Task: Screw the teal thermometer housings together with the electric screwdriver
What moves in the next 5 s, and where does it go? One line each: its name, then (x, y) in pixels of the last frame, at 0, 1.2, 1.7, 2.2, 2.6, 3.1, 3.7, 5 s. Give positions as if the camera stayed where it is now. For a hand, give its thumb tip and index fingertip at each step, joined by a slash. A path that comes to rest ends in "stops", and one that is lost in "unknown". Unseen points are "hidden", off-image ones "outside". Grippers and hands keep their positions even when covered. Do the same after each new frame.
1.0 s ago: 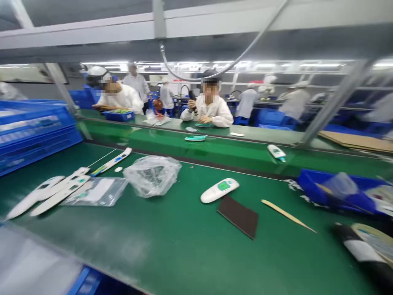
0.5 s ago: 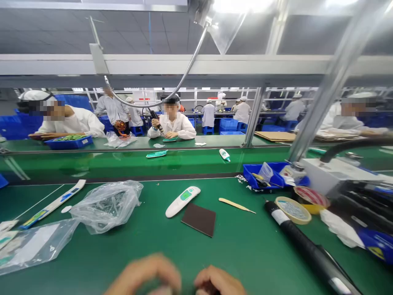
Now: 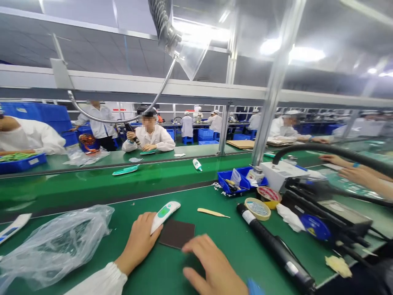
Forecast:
teal thermometer body: (165, 216) hidden hidden (199, 217) (165, 207) (164, 200) (170, 191) (165, 206)
white thermometer front cover: (165, 215) hidden hidden (198, 213) (164, 205) (164, 197) hidden (166, 201)
brown and red rectangular pad: (177, 234) (230, 180) stops
right hand: (185, 275)/(181, 254) (229, 181)/(231, 181) unknown

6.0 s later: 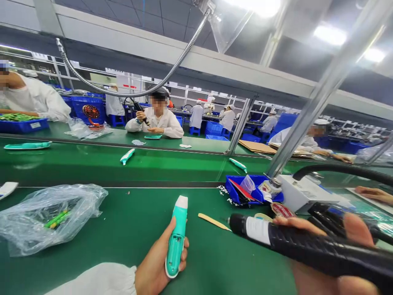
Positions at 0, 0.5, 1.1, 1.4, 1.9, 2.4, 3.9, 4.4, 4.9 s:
teal thermometer body: (177, 238) (176, 242) (176, 242) (176, 243) (176, 242) (173, 238) (172, 232) (179, 246) (211, 222)
black electric screwdriver: (261, 244) (239, 223) (234, 221) (228, 223) (229, 225) (259, 232) (253, 267) (279, 277) outside
left hand: (176, 217)/(185, 229) (174, 220)/(185, 238) (174, 221)/(184, 240) (175, 222)/(184, 238) (175, 222)/(182, 238) (183, 228)/(185, 231) (185, 236)/(181, 225) (193, 255)/(190, 240) (233, 236)/(221, 223)

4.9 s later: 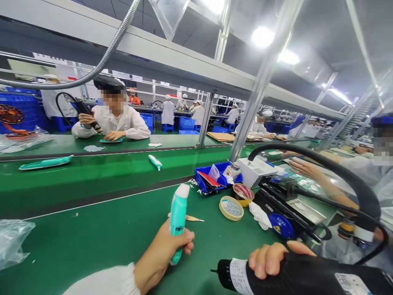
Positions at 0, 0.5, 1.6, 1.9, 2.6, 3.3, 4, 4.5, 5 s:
teal thermometer body: (178, 221) (208, 187) (136, 223) (124, 235) (124, 226) (127, 222) (121, 228) (108, 218) (116, 241)
white thermometer front cover: hidden hidden (166, 199) (135, 205) hidden hidden (139, 225) (137, 218) (139, 216)
black electric screwdriver: (298, 279) (279, 267) (229, 239) stops
left hand: (197, 229)/(189, 218) (218, 197)/(213, 194) unknown
right hand: (299, 252)/(284, 254) (270, 280)/(265, 258) (147, 198)/(149, 199) (120, 199)/(127, 211) (128, 184)/(116, 202) (131, 183)/(128, 198) (130, 190)/(137, 204) (129, 226)/(137, 222) unknown

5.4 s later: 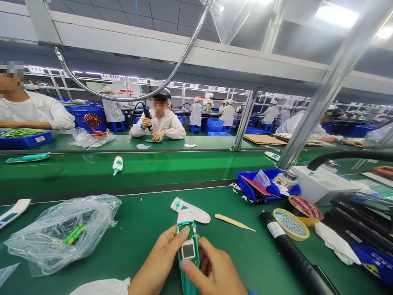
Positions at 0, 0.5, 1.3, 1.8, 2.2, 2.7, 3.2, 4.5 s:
teal thermometer body: (188, 249) (192, 260) hidden hidden (195, 265) (195, 265) (196, 266) (198, 269)
yellow tape-wrapped pointed tool: (235, 222) (235, 222) (235, 222) (235, 222) (230, 220) (250, 246) (236, 254) (237, 259)
left hand: (190, 226)/(196, 233) (199, 235)/(205, 236) unknown
right hand: (180, 265)/(183, 243) (202, 237)/(204, 249) outside (359, 292)/(346, 282) (237, 224)/(238, 226) (243, 249)/(236, 253) (226, 260)/(219, 261) (230, 261)/(223, 266)

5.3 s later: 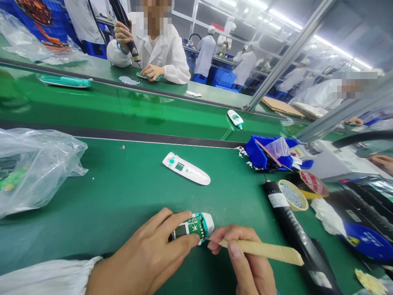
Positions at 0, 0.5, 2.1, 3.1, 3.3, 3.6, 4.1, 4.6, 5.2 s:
teal thermometer body: (190, 229) (190, 227) (190, 231) (194, 236) stops
yellow tape-wrapped pointed tool: (258, 249) (253, 259) (262, 256) (262, 261) (262, 262) (264, 264) (263, 264) (250, 262) (247, 257)
left hand: (179, 247)/(199, 240) (183, 246)/(200, 242) (182, 249)/(190, 232) (184, 251)/(192, 241) (179, 248)/(192, 241) (180, 251)/(190, 243) (175, 253)/(188, 246) (187, 253)/(194, 232) (188, 250)/(193, 230)
right hand: (234, 239)/(224, 243) (223, 244)/(212, 244) (234, 246)/(223, 254) unknown

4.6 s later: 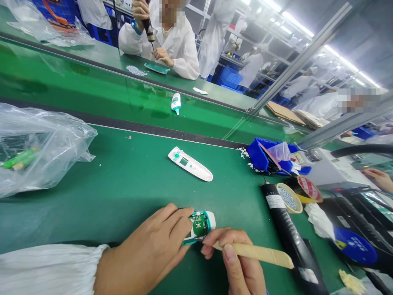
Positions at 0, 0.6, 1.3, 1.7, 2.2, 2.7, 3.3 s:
teal thermometer body: (194, 227) (194, 226) (191, 229) (194, 233) stops
yellow tape-wrapped pointed tool: (251, 252) (248, 248) (253, 222) (251, 224) (254, 232) (252, 230) (249, 231)
left hand: (188, 242)/(196, 223) (191, 239)/(195, 222) (195, 242)/(200, 220) (198, 216)/(196, 224) stops
right hand: (229, 243)/(217, 249) (227, 240)/(216, 247) (233, 215)/(221, 216) (233, 217)/(222, 218) (234, 222)/(223, 227) (230, 222)/(221, 225) (223, 222)/(216, 227)

